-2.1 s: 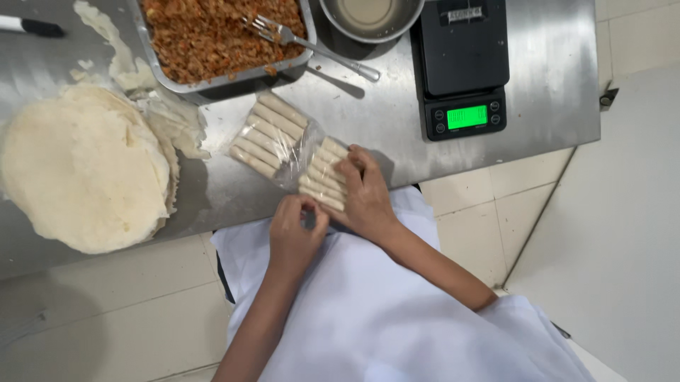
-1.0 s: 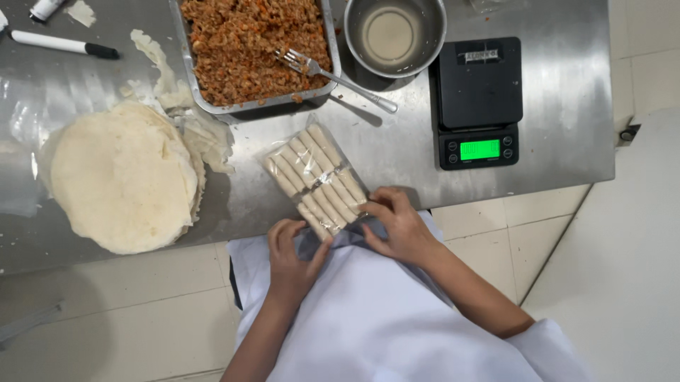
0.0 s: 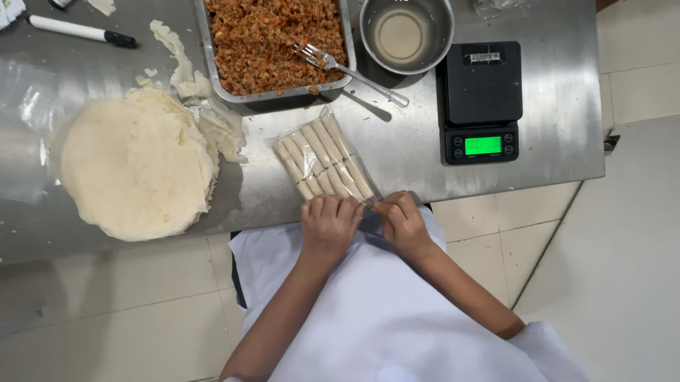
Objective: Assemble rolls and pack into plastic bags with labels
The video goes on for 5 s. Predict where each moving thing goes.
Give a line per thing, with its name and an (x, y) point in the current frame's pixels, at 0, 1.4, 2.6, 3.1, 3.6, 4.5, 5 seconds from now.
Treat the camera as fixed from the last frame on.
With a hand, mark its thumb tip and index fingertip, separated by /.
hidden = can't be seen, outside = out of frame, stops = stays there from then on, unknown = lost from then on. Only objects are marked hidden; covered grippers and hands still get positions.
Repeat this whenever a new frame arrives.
clear plastic bag of spring rolls: (324, 164) (323, 145) (315, 161) stops
stack of printed product labels: hidden outside (9, 19) outside outside outside outside
left hand: (361, 208)/(349, 203) (282, 165)/(287, 153) (17, 37)/(16, 39) outside outside outside outside
right hand: (377, 207)/(373, 207) (371, 139)/(359, 141) (399, 210)/(396, 207) (393, 206)/(392, 203) (397, 209)/(395, 207) (401, 212)/(399, 209) (399, 209)/(396, 202)

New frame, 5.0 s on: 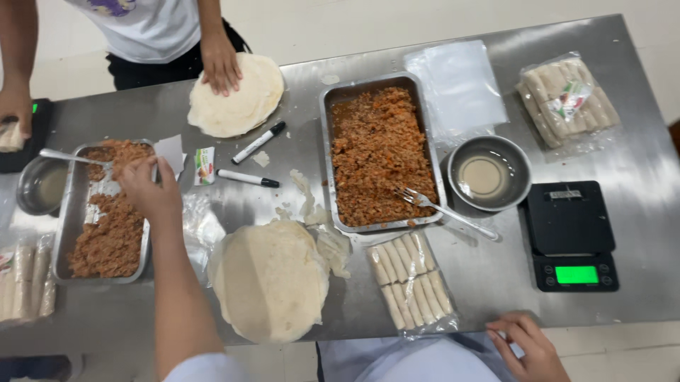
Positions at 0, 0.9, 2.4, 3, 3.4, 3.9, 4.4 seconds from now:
white marker pen: (256, 144) (256, 144) (257, 138) (369, 211) (493, 291) (631, 357) (573, 313)
black marker cap: (278, 128) (278, 128) (278, 133) (372, 197) (473, 265) hidden hidden
stack of printed product labels: (168, 154) (510, 305) (500, 296) (486, 288) (479, 288) stops
left hand: (162, 162)/(165, 165) (323, 243)/(324, 236) (252, 157)/(254, 139) unknown
right hand: (491, 336)/(488, 328) (518, 301)/(520, 291) (499, 313)/(509, 298) (484, 312)/(499, 297) (514, 324)/(516, 290) (633, 334)/(610, 371) (612, 319)/(554, 286)

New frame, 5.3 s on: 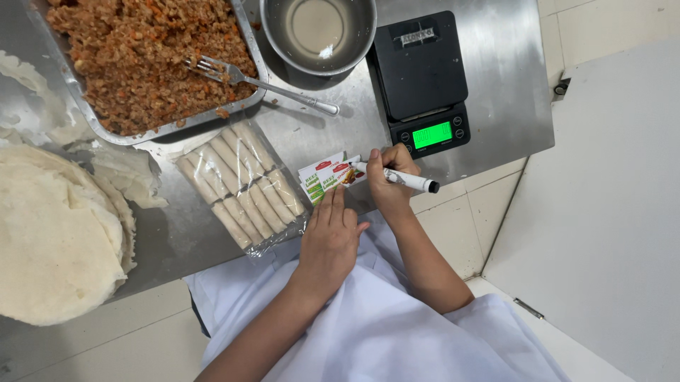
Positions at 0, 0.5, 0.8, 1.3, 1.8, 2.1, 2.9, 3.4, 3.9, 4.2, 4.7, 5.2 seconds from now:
clear plastic bag of spring rolls: (241, 187) (241, 187) (241, 187) (241, 187) (241, 187) (241, 187) (243, 191) (243, 185) (240, 218) (240, 221) (239, 205) (234, 206)
white marker pen: (395, 176) (398, 177) (398, 178) (402, 180) (398, 180) (411, 182) (385, 181) (350, 207) (334, 217) (348, 205) (315, 200) (297, 195)
black marker cap: hidden hidden hidden hidden hidden hidden (299, 271) (269, 248) (276, 277) (281, 276) (298, 283) (287, 267)
printed product label: (338, 175) (338, 175) (338, 175) (338, 175) (338, 175) (338, 175) (371, 199) (334, 237) (315, 249) (314, 231) (280, 213) (261, 203)
left hand: (370, 222)/(347, 216) (370, 221)/(347, 216) (369, 221)/(346, 216) (370, 222)/(347, 217) (370, 221)/(347, 217) (370, 220)/(348, 217) (326, 278)/(298, 259) (287, 232)/(264, 243) (279, 251)/(279, 271) (283, 249)/(282, 273) (293, 258)/(296, 277) (294, 251)/(289, 261)
right hand: (376, 148)/(382, 166) (383, 146)/(385, 165) (382, 148)/(384, 166) (386, 148)/(387, 167) (383, 148)/(385, 168) (396, 153)/(396, 171) (383, 195)/(380, 185) (337, 237)/(340, 230) (319, 242)/(323, 243) (321, 233)/(325, 231) (284, 219)/(291, 219) (272, 220)/(277, 225)

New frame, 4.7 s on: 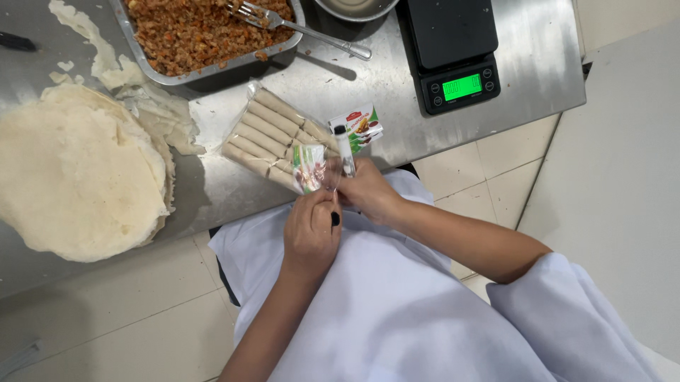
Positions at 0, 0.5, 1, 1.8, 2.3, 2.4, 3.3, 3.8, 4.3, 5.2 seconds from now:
clear plastic bag of spring rolls: (278, 140) (273, 139) (290, 153) outside outside outside outside hidden hidden hidden
white marker pen: (345, 152) (329, 146) (485, 139) (572, 130) (590, 21) outside outside (412, 125) (407, 132) (409, 133)
black marker cap: (335, 219) (323, 205) (302, 206) outside outside outside (313, 58) (361, 179) hidden hidden
printed product label: (310, 168) (293, 156) (287, 159) outside outside outside outside hidden hidden hidden
left hand: (330, 194)/(332, 213) (329, 190)/(325, 199) (304, 196)/(305, 182) outside outside outside (342, 46)/(334, 60) (359, 165)/(355, 170) stops
right hand: (316, 169)/(321, 172) (305, 170)/(309, 176) (448, 150)/(432, 146) (545, 124)/(525, 123) (561, 7)/(542, 16) outside outside (389, 100)/(394, 121) (384, 108)/(394, 128) (385, 108)/(393, 128)

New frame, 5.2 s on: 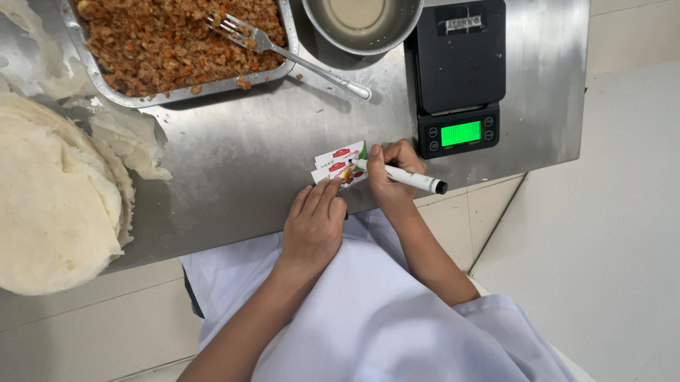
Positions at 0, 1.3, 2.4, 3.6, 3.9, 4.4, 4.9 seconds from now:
white marker pen: (398, 175) (400, 176) (414, 170) (395, 161) (395, 161) (397, 161) (423, 157)
black marker cap: hidden (344, 215) (274, 193) (347, 204) (346, 204) (345, 202) (334, 178)
printed product label: (338, 174) (338, 174) (283, 163) (286, 154) stops
left hand: (337, 201)/(338, 204) (334, 201)/(337, 204) (292, 181)/(279, 192) (338, 193)/(338, 192) (337, 193)/(338, 192) (337, 189)/(338, 189) (332, 173)/(330, 168)
right hand: (377, 144)/(382, 166) (384, 142)/(386, 167) (392, 138)/(396, 161) (373, 127)/(375, 151) (374, 127)/(376, 152) (376, 127)/(377, 151) (403, 129)/(408, 150)

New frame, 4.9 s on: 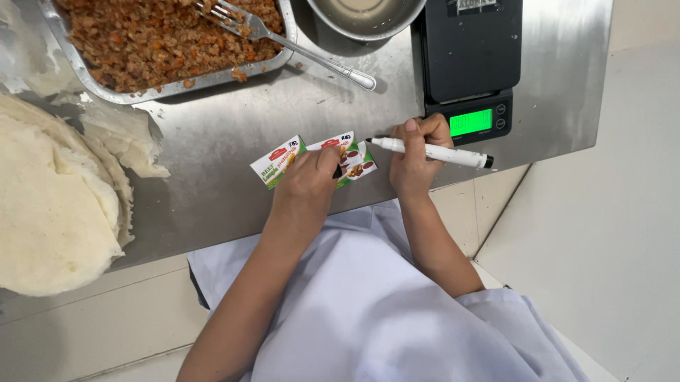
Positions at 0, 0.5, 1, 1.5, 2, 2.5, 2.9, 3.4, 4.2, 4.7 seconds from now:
white marker pen: (430, 151) (430, 153) (400, 154) (397, 156) (401, 154) (403, 156) (421, 148) (422, 148) (396, 155) (401, 155)
black marker cap: (337, 172) (309, 198) (343, 204) (351, 199) (350, 196) (346, 192) (341, 186) (281, 201) (353, 200) (350, 199)
printed product label: (331, 149) (321, 150) (256, 160) (256, 160) (256, 160) (256, 160) (256, 160) (256, 160) hidden hidden
printed product label: hidden (332, 155) (332, 155) (332, 155) (332, 155) (332, 155) (332, 153) (291, 155) (260, 162) (260, 162)
left hand: (336, 167)/(333, 162) (319, 166)/(319, 180) (343, 188)/(335, 193) (343, 189)/(342, 187) (337, 187)/(341, 183) (337, 178)/(340, 178) (339, 167)/(338, 172) (292, 170)/(291, 188) (345, 191)/(343, 189) (342, 189)/(342, 188)
right hand: (409, 121)/(414, 143) (410, 122)/(414, 143) (369, 120)/(380, 147) (373, 121)/(380, 148) (374, 120)/(381, 148) (378, 120)/(381, 147) (394, 116)/(399, 140) (398, 115)/(402, 138) (369, 121)/(378, 148) (374, 120)/(381, 148)

